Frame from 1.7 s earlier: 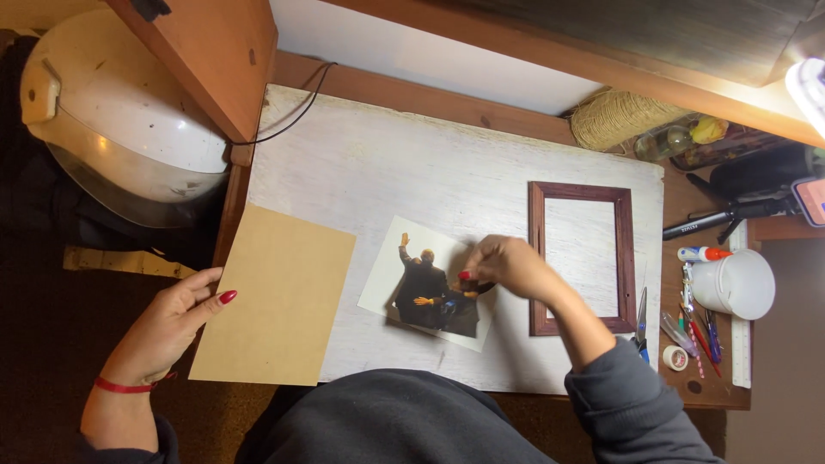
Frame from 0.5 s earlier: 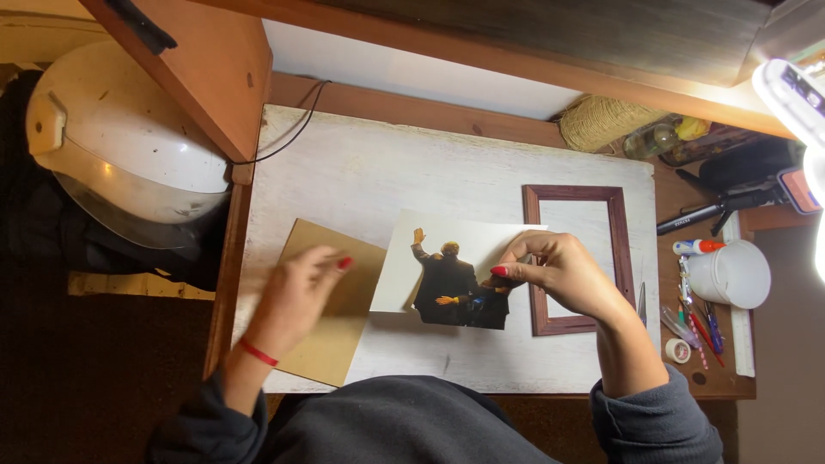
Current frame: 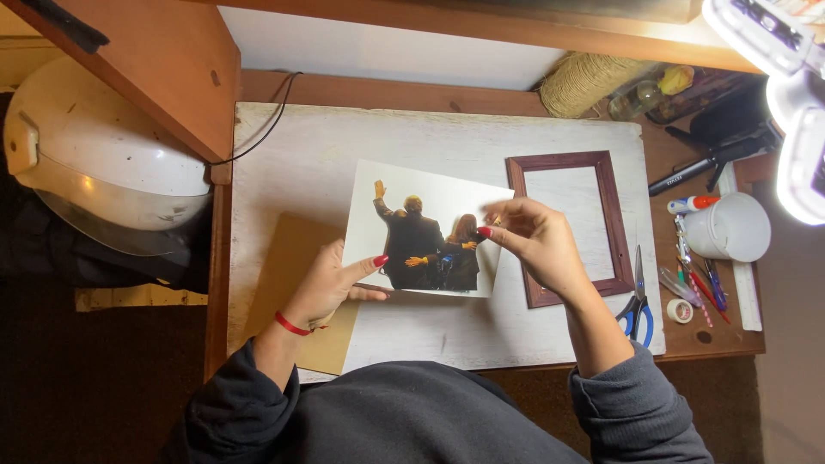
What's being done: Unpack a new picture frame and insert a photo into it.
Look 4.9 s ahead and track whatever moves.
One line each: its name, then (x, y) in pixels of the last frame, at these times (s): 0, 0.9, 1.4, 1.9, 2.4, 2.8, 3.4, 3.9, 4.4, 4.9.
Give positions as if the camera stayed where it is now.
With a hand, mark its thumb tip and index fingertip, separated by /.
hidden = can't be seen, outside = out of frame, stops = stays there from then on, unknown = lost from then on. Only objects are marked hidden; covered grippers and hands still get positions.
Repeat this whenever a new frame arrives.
brown backing board: (290, 273) (290, 273) (290, 273) (290, 273) (290, 273) (290, 273) (290, 273) (290, 273) (290, 273) (107, 333)
white sheet of card: (428, 229) (418, 223) (402, 226) (321, 246) (327, 274) (320, 272) (297, 298) (300, 287) (283, 287) (263, 286)
cut-out photo of two people: (428, 250) (432, 255) (470, 272) (484, 157) (451, 149) stops
left hand: (379, 258)/(383, 251) (364, 248)/(377, 246) (357, 246)/(364, 244) (300, 295)/(302, 282) (294, 346)/(313, 327) (287, 359)/(313, 331) (281, 361)/(301, 335) (306, 363)/(317, 345) (297, 376)/(283, 355) (284, 373)/(255, 350)
right hand: (487, 232)/(487, 208) (457, 267)/(447, 274) (498, 273)/(486, 271) (492, 183)/(498, 168) (324, 334)/(324, 252) (276, 405)/(226, 338) (286, 302)/(269, 233) (321, 229)/(319, 204) (297, 230)/(300, 211) (283, 237)/(293, 207)

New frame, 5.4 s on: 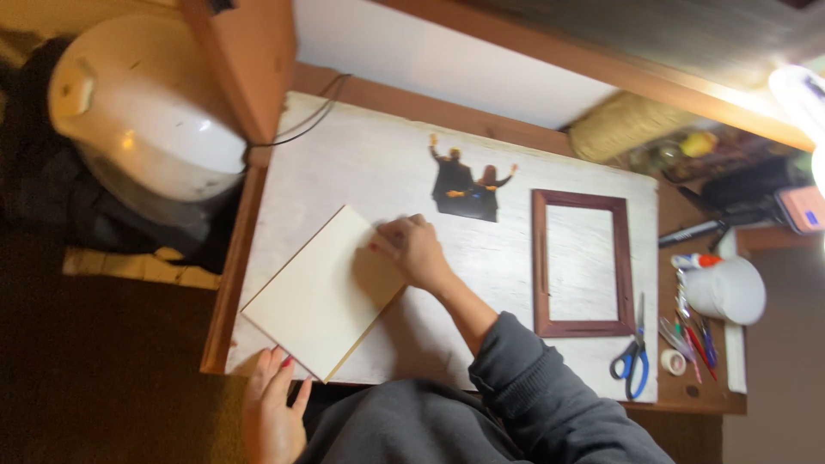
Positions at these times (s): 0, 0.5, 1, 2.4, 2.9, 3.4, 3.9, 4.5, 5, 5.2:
brown backing board: (325, 294) (341, 287) (373, 290) (655, 302) (634, 284) (621, 263) (621, 254) (636, 252) (499, 290) (509, 297)
white sheet of card: (326, 293) (344, 286) (380, 289) (653, 353) (626, 322) (624, 303) hidden hidden (651, 301) (646, 283)
dark wooden picture frame: (583, 264) (583, 264) (583, 264) (583, 264) (583, 264) (583, 264) (583, 264) (583, 264) (614, 271) (613, 269)
left hand: (285, 368)/(270, 345) (290, 343)/(279, 333) (330, 317)/(323, 289) (652, 255)/(651, 250) (607, 243)/(600, 233) (639, 269)/(616, 247) (643, 265)/(588, 247) (626, 268)/(595, 231) (489, 297)/(472, 263) (491, 306)/(476, 270)
right hand: (374, 244)/(385, 231) (385, 260)/(406, 233) (443, 267)/(448, 248) (705, 377)/(742, 342) (663, 299)/(648, 288) (650, 283)/(642, 276) (659, 280)/(650, 276) (691, 279)/(683, 261) (651, 312)/(671, 292) (650, 315)/(667, 290)

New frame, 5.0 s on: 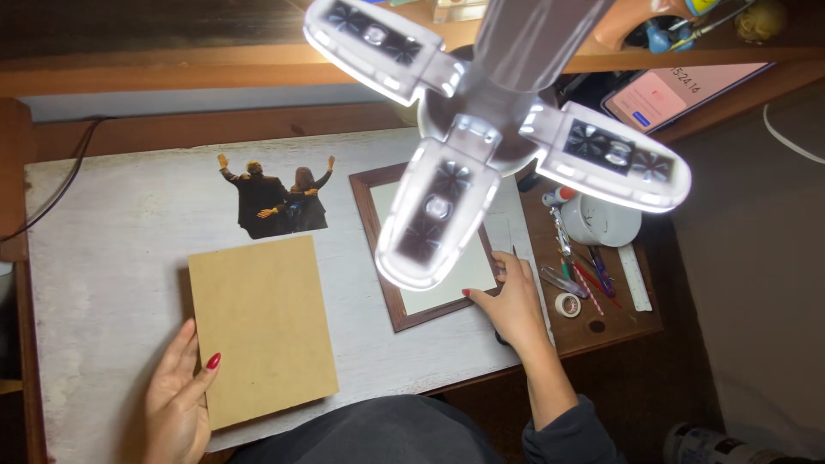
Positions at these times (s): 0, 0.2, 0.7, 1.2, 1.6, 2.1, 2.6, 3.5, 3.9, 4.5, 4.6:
brown backing board: (262, 330) (282, 332) (285, 334) (286, 339) (288, 336) (290, 335) (328, 316) (444, 241) (444, 240) (442, 231) (442, 231)
white sheet of card: (432, 294) (422, 271) (425, 262) (417, 261) (421, 254) (420, 264) (420, 264) hidden hidden hidden hidden
dark wooden picture frame: (432, 245) (430, 243) (426, 247) (426, 247) (426, 247) (425, 246) (430, 247) (428, 233) (431, 232) (438, 229) (437, 229)
left hand: (216, 359)/(198, 318) (229, 366)/(215, 321) (236, 366)/(226, 325) (235, 370)/(225, 328) (236, 369)/(227, 326) (239, 366)/(232, 323) (280, 344)/(271, 299) (434, 305)/(410, 245) (430, 305)/(412, 243) (425, 297)/(407, 239) (414, 298)/(406, 251)
right hand: (467, 291)/(495, 254) (466, 295)/(489, 253) (487, 277)/(493, 262) (482, 279)/(486, 267) (477, 279)/(487, 267) (472, 286)/(482, 271) (428, 319)/(432, 292) (486, 240)/(487, 226) (476, 250)/(488, 231) (479, 261)/(494, 236) (480, 263)/(500, 239)

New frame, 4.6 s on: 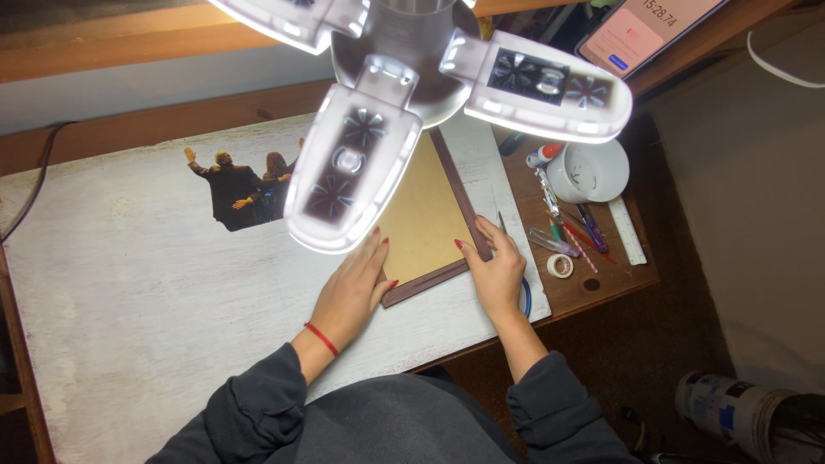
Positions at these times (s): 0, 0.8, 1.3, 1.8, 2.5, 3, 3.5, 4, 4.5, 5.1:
brown backing board: (418, 214) (426, 230) (432, 241) (422, 243) (423, 226) stops
dark wooden picture frame: (412, 213) (406, 218) (412, 222) (414, 221) (421, 226) stops
left hand: (396, 286)/(382, 240) (385, 300)/(388, 266) (384, 302)/(385, 259) (389, 305)/(377, 255) (394, 311)/(377, 260) (393, 312)/(377, 260) (387, 306)/(379, 261) (390, 306)/(381, 260) (394, 297)/(369, 250) (392, 291)/(366, 244)
right hand: (461, 243)/(479, 216) (477, 254)/(489, 227) (482, 262)/(488, 243) (478, 275)/(480, 267) (469, 203)/(471, 188) (460, 227)/(472, 184) (482, 299)/(476, 231) (486, 295)/(475, 283) (485, 294)/(485, 253) (470, 290)/(486, 237)

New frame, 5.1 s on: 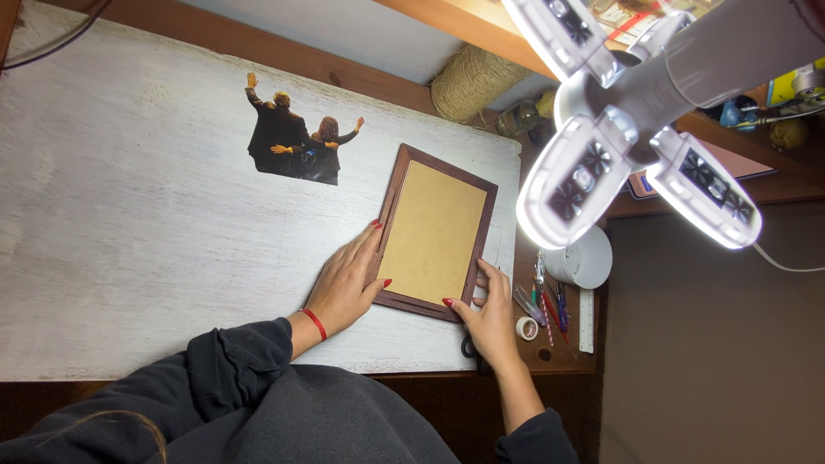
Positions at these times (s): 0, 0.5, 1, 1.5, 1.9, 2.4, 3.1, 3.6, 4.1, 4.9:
left hand: (383, 280)/(377, 226) (380, 276)/(378, 228) (393, 289)/(379, 230) (393, 290)/(379, 230) (393, 287)/(382, 230) (392, 287)/(382, 230) (392, 289)/(381, 233) (393, 286)/(382, 231) (390, 283)/(382, 238) (395, 303)/(382, 238)
right hand: (451, 303)/(481, 261) (450, 297)/(478, 265) (455, 324)/(461, 293) (451, 316)/(463, 288) (436, 283)/(465, 260) (452, 212)/(482, 193) (442, 230)/(461, 205) (478, 294)/(479, 274) (453, 290)/(467, 268) (437, 233)/(464, 199)

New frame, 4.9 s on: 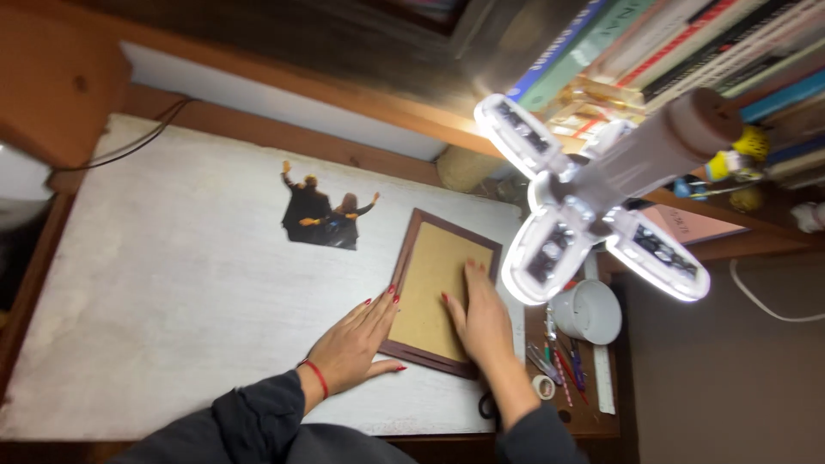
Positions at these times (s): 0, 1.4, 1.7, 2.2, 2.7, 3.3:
white sheet of card: hidden hidden hidden (415, 353) (373, 350) (371, 330)
dark wooden picture frame: (441, 293) (453, 287) (449, 284) (419, 356) (373, 350) (378, 330)
left hand: (406, 367)/(396, 302) (416, 339)/(393, 280) (412, 319)/(382, 273) (367, 290)/(384, 298) (291, 305)/(302, 310) (283, 300)/(313, 288)
right hand: (448, 298)/(473, 266) (474, 330)/(511, 309) (486, 321)/(507, 305) (470, 444)/(477, 424) (374, 450)/(424, 379) (354, 400)/(400, 330)

